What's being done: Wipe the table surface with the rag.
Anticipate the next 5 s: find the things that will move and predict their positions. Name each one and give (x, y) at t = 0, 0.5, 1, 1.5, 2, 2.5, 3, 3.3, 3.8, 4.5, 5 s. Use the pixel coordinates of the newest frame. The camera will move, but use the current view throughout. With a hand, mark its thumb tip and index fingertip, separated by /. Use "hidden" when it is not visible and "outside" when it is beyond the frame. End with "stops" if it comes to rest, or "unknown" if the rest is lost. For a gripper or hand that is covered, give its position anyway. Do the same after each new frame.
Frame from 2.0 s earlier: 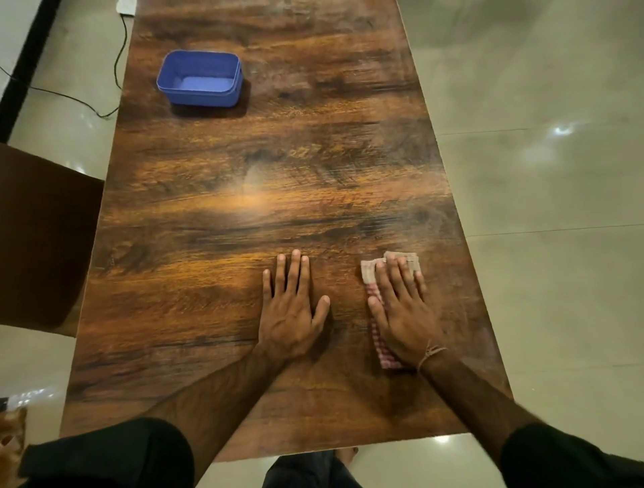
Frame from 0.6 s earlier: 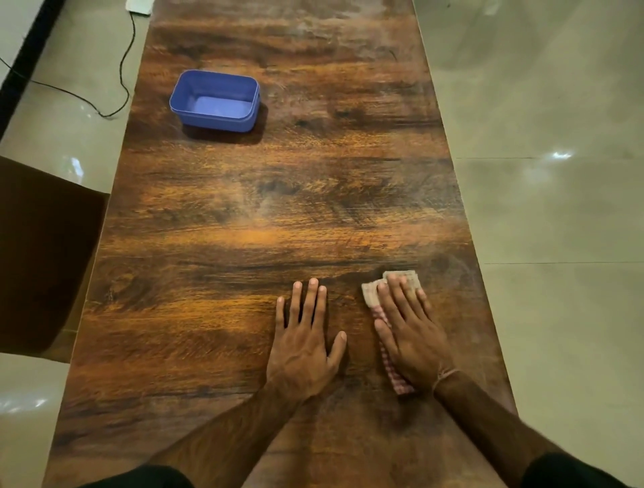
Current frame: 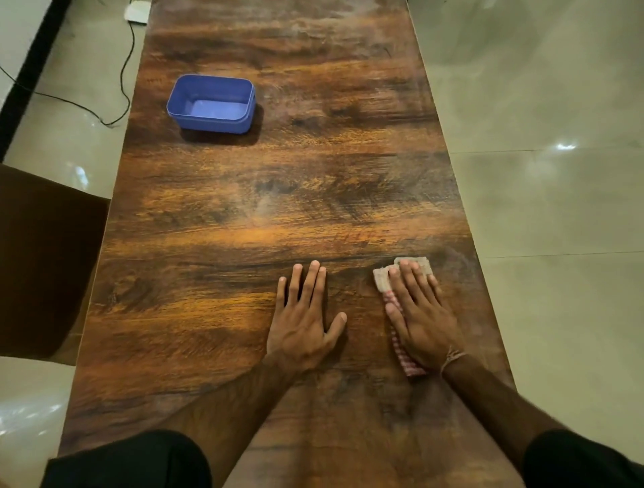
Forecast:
red checked rag: (406, 308) (417, 302) (411, 300) (410, 310) (420, 322) (429, 331) (437, 327) (437, 287) (436, 279) (422, 247) (406, 225)
left hand: (342, 314)/(320, 270) (342, 313)/(319, 268) (342, 312)/(319, 267) (342, 313)/(319, 268) (342, 312)/(319, 267) (343, 312)/(320, 267) (356, 299)/(321, 264) (367, 292)/(320, 264) (364, 291)/(318, 264) (357, 285)/(308, 265) (336, 276)/(283, 277)
right hand: (392, 303)/(396, 269) (401, 293)/(413, 261) (398, 291)/(407, 255) (393, 300)/(407, 268) (404, 314)/(415, 279) (412, 325)/(419, 288) (420, 328)/(412, 290) (421, 287)/(414, 254) (419, 288)/(404, 254) (411, 255)/(384, 233) (397, 237)/(370, 217)

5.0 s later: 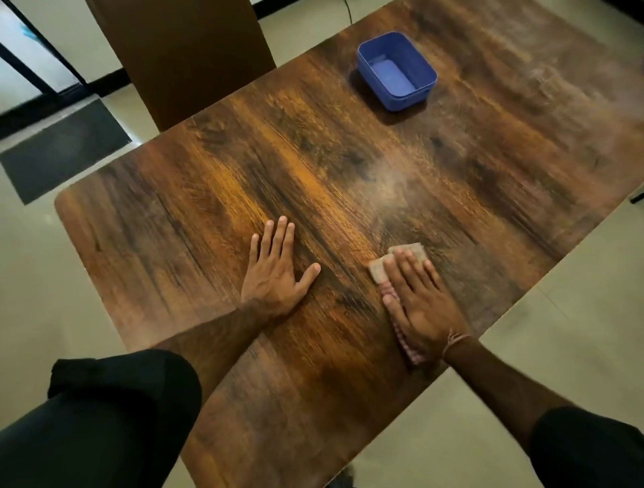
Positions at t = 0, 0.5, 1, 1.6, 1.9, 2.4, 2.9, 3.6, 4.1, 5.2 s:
red checked rag: (410, 297) (411, 285) (425, 262) (429, 269) (443, 224) (428, 185) (425, 193) (456, 213) (469, 196) (468, 113)
left hand: (315, 263)/(287, 222) (314, 263)/(286, 222) (319, 259)/(287, 223) (340, 233)/(309, 202) (371, 216)/(341, 184) (376, 210)/(345, 180) (376, 211)/(345, 179) (375, 211)/(345, 179) (385, 198)/(350, 173) (385, 186)/(351, 164)
right hand: (390, 295)/(393, 260) (392, 280)/(402, 248) (407, 256)/(416, 224) (410, 269)/(408, 235) (426, 222)/(425, 192) (416, 182)/(408, 155) (412, 194)/(400, 167) (442, 213)/(436, 185) (457, 195)/(445, 171) (457, 105)/(451, 89)

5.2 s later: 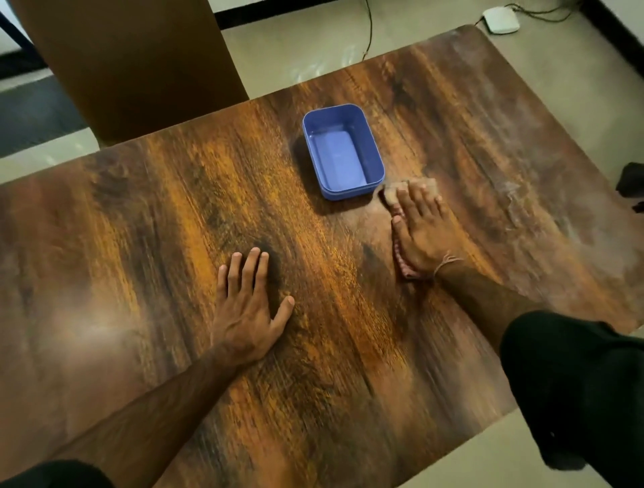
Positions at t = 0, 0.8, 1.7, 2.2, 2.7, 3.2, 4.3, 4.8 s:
red checked rag: (413, 225) (418, 253) (523, 188) (544, 204) (572, 249) (577, 261) (570, 203) (548, 176)
left hand: (288, 297)/(261, 256) (334, 272)/(307, 238) (373, 243)/(339, 211) (374, 244)/(340, 212) (384, 240)/(347, 211) (468, 234)/(434, 203) (515, 208)/(470, 186) (512, 197)/(466, 185)
right hand: (398, 216)/(403, 189) (402, 247)/(403, 218) (513, 177)/(515, 156) (530, 195)/(531, 171) (558, 241)/(560, 213) (565, 257)/(554, 226) (560, 210)/(535, 185) (541, 178)/(518, 153)

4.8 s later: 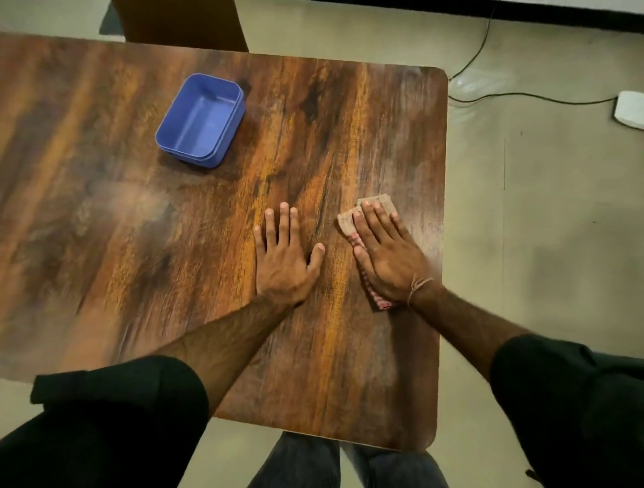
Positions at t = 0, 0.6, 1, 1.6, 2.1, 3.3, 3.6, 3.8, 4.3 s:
red checked rag: (375, 249) (374, 253) (368, 212) (386, 211) (390, 178) (380, 125) (378, 102) (382, 112) (389, 112)
left hand: (319, 245)/(290, 210) (320, 242)/(290, 211) (317, 235)/(275, 208) (316, 234)/(272, 208) (312, 208)/(267, 197) (318, 176)/(274, 172) (318, 174)/(274, 171) (318, 173)/(273, 170) (314, 167)/(272, 174)
right hand: (360, 245)/(364, 211) (358, 256)/(347, 224) (353, 214)/(343, 185) (373, 222)/(355, 192) (377, 186)/(358, 161) (362, 137)/(348, 109) (364, 110)/(348, 89) (366, 126)/(348, 101) (382, 130)/(353, 116)

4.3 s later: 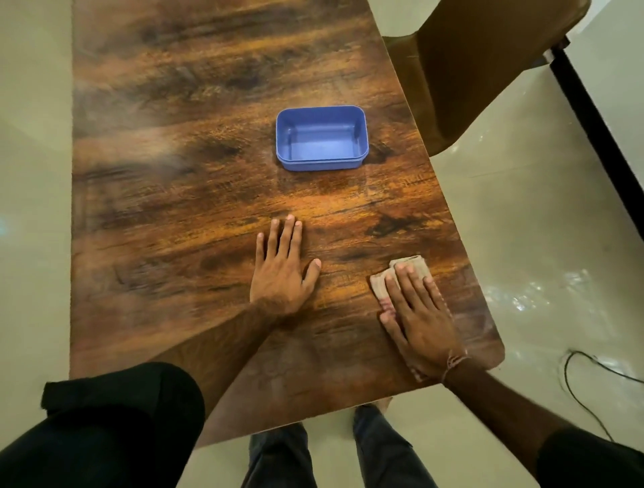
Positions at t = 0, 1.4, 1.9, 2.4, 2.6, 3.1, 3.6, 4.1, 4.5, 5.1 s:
red checked rag: (413, 312) (305, 245) (232, 158) (209, 130) (195, 135) (190, 119) (211, 128) (229, 139) (239, 145) (253, 158)
left hand: (316, 258)/(295, 221) (251, 245)/(230, 217) (178, 180)/(148, 158) (171, 173)/(146, 151) (172, 173)/(145, 151) (176, 159)/(148, 136) stops
right hand: (388, 311)/(393, 274) (285, 252)/(270, 226) (211, 158)/(211, 133) (187, 130)/(185, 108) (174, 137)/(169, 116) (169, 123)/(166, 103) (191, 127)/(189, 103) (205, 133)/(209, 106) (216, 140)/(220, 113) (233, 151)/(234, 125)

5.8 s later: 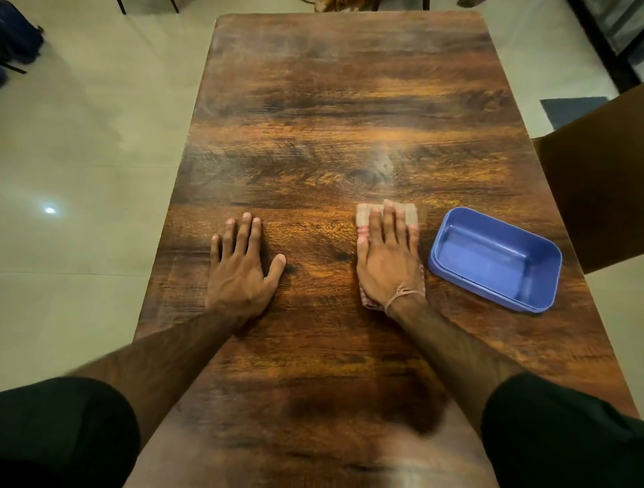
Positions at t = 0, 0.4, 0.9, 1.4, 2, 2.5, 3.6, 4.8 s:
red checked rag: (388, 252) (399, 205) (307, 199) (371, 187) (408, 359) (485, 394) (499, 326) (493, 232)
blue plastic container: (495, 260) (495, 260) (495, 260) (495, 260) (495, 260) (495, 260) (361, 244) (359, 243)
left hand: (280, 254)/(253, 217) (279, 253)/(253, 217) (280, 254)/(254, 217) (279, 254)/(253, 218) (279, 253)/(252, 219) (397, 269)/(382, 257) (330, 283)/(328, 293) (458, 297)/(431, 253)
right hand: (364, 237)/(377, 207) (378, 190)/(401, 167) (290, 199)/(289, 173) (349, 177)/(364, 153) (386, 356)/(384, 314) (461, 383)/(465, 338) (477, 327)/(454, 291) (475, 234)/(457, 206)

